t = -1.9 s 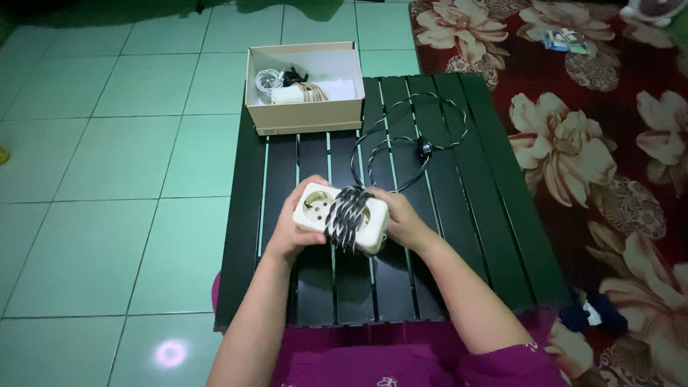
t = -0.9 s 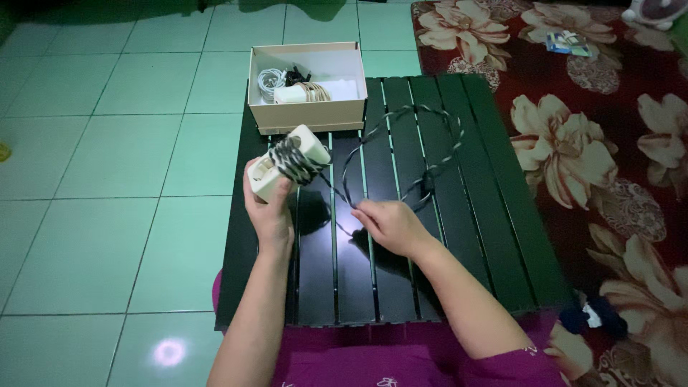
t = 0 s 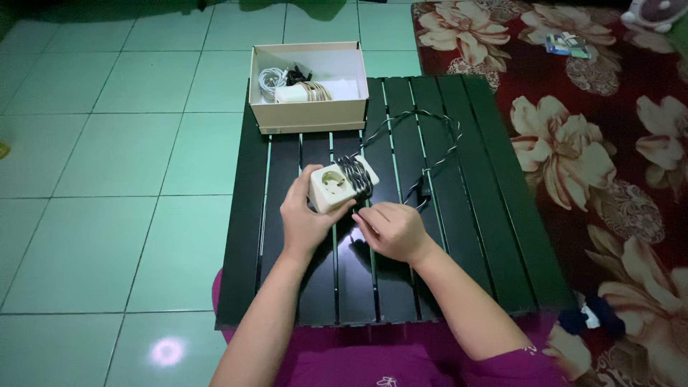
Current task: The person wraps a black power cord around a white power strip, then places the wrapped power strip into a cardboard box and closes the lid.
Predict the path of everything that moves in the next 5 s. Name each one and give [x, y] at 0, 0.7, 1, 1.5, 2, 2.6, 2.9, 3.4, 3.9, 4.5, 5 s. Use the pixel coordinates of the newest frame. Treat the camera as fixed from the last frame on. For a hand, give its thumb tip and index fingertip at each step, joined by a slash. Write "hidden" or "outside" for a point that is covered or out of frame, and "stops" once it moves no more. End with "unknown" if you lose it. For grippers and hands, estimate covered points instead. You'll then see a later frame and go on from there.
white power strip with black cord: [343, 183] [359, 203] [362, 213] [372, 237] [354, 212] [312, 175] [305, 164] [313, 167] [330, 175] [361, 214] [364, 228]
left hand: [352, 200]/[319, 165] [359, 221]/[342, 180] [362, 238]/[349, 187] [362, 259]/[367, 211] [336, 234]/[337, 183] [295, 199]/[289, 158] [298, 183]/[277, 159] [321, 183]/[286, 158] [340, 193]/[306, 162] [360, 234]/[349, 187] [354, 248]/[355, 199]
right hand: [356, 216]/[363, 217] [368, 215]/[374, 203] [368, 218]/[374, 206] [376, 214]/[374, 203] [369, 207]/[362, 182] [366, 200]/[360, 194] [359, 207]/[358, 196] [354, 217]/[357, 210] [354, 224]/[359, 219] [380, 208]/[371, 199] [382, 205]/[366, 197]

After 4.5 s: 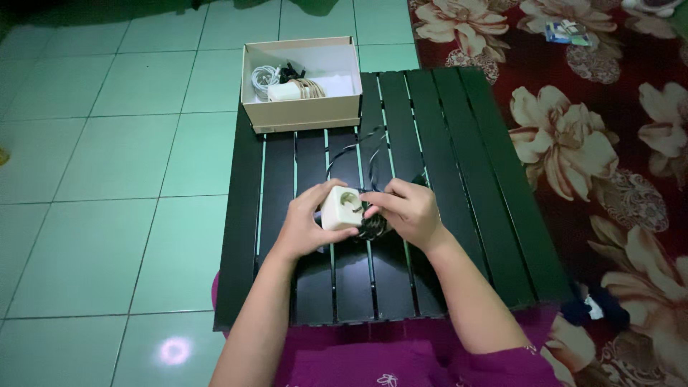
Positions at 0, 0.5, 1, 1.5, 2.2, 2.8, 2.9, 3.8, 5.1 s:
white power strip with black cord: [356, 212] [360, 226] [340, 206] [285, 171] [289, 165] [271, 162] [270, 162] [292, 156] [356, 194]
left hand: [356, 232]/[344, 185] [350, 246]/[350, 197] [318, 226]/[320, 174] [259, 197]/[262, 156] [271, 190]/[265, 162] [253, 180]/[241, 165] [250, 179]/[244, 165] [299, 180]/[261, 166] [354, 218]/[335, 175]
right hand: [375, 206]/[366, 197] [377, 202]/[361, 195] [374, 195]/[364, 178] [367, 192]/[360, 188] [369, 189]/[367, 184] [355, 214]/[355, 208] [354, 217]/[356, 210] [355, 217]/[355, 209] [374, 216]/[365, 203]

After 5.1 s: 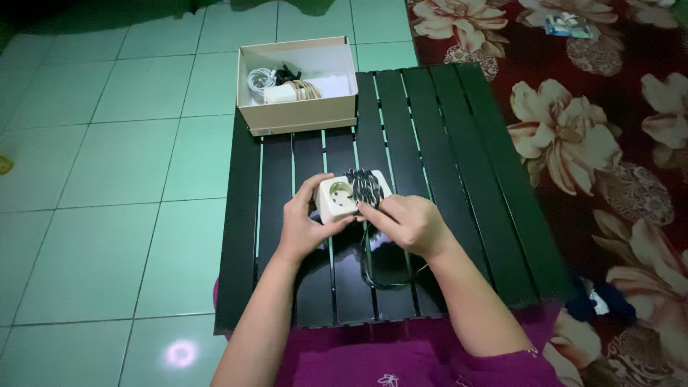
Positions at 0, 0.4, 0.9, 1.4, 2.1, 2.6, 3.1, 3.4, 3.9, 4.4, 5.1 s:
white power strip with black cord: [353, 195] [357, 207] [361, 227] [365, 238] [334, 208] [279, 161] [281, 158] [299, 161] [333, 177] [351, 191] [356, 203]
left hand: [352, 219]/[331, 177] [351, 233]/[342, 186] [345, 248]/[350, 199] [341, 254]/[355, 207] [308, 226]/[319, 177] [257, 179]/[251, 157] [267, 180]/[256, 168] [302, 181]/[267, 167] [344, 198]/[308, 169] [353, 214]/[330, 175] [358, 227]/[339, 184]
right hand: [372, 217]/[361, 204] [372, 214]/[355, 198] [374, 214]/[356, 209] [373, 210]/[360, 205] [373, 197]/[361, 184] [363, 198]/[357, 183] [357, 204]/[356, 192] [346, 220]/[344, 209] [354, 218]/[353, 209] [370, 207]/[358, 193] [373, 203]/[362, 193]

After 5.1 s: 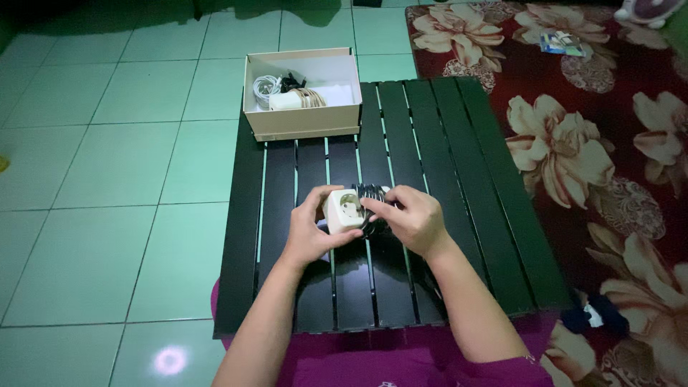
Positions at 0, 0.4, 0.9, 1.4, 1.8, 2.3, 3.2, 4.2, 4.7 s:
white power strip with black cord: [359, 210] [365, 237] [349, 233] [319, 197] [323, 172] [315, 172] [313, 172] [352, 195] [354, 210]
left hand: [360, 233]/[342, 190] [349, 257]/[352, 209] [321, 248]/[334, 198] [289, 217]/[298, 173] [324, 194]/[291, 166] [324, 188]/[285, 172] [312, 182]/[283, 174] [358, 232]/[328, 190] [357, 242]/[336, 199]
right hand: [376, 210]/[366, 200] [380, 212]/[363, 202] [372, 205]/[360, 199] [373, 202]/[365, 194] [355, 203]/[352, 183] [346, 228]/[340, 199] [344, 228]/[328, 219] [353, 215]/[359, 202] [352, 246]/[357, 169]

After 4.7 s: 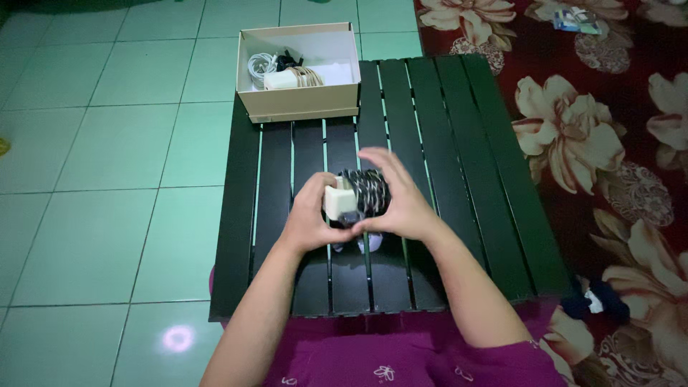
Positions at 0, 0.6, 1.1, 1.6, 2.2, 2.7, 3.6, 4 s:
white power strip with black cord: [357, 197] [355, 195] [377, 175] [378, 169] [478, 137] [447, 140] [403, 153] [403, 164]
open cardboard box: [299, 75] [299, 75] [301, 83] [308, 93] [382, 166] [367, 169] stops
left hand: [359, 230]/[338, 185] [315, 186]/[303, 154] [277, 100]/[234, 96] [264, 121]/[260, 112] [323, 210]/[314, 205] [370, 193]/[366, 161] [373, 205]/[371, 186] [371, 205]/[369, 183]
right hand: [354, 234]/[360, 154] [345, 224]/[359, 167] [359, 199]/[395, 152] [358, 189]/[397, 148] [492, 134]/[498, 110] [454, 137]/[466, 114] [374, 162]/[434, 134] [371, 171]/[426, 162]

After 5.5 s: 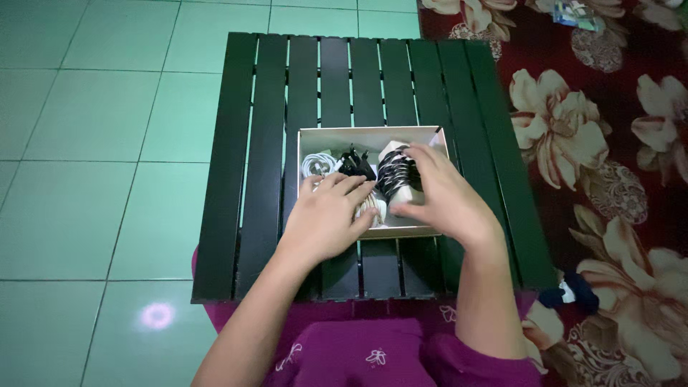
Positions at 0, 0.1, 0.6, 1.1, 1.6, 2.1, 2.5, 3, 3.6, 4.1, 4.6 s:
open cardboard box: [376, 183] [376, 183] [376, 183] [376, 183] [376, 183] [376, 183] [375, 189] [376, 188] [376, 194] stops
left hand: [373, 212]/[370, 182] [373, 212]/[370, 182] [373, 212]/[372, 183] [374, 214]/[373, 185] [375, 216]/[374, 186] [376, 210]/[373, 177] [338, 228]/[302, 172] [343, 242]/[291, 180] [342, 247]/[300, 179] [338, 249]/[296, 183] [338, 249]/[294, 181]
right hand: [394, 207]/[408, 146] [404, 219]/[402, 154] [418, 211]/[387, 160] [408, 212]/[388, 153] [405, 209]/[382, 155] [403, 197]/[402, 151] [448, 208]/[445, 186] [409, 234]/[441, 189] [422, 235]/[433, 226] [419, 238]/[434, 233] [424, 238]/[436, 236]

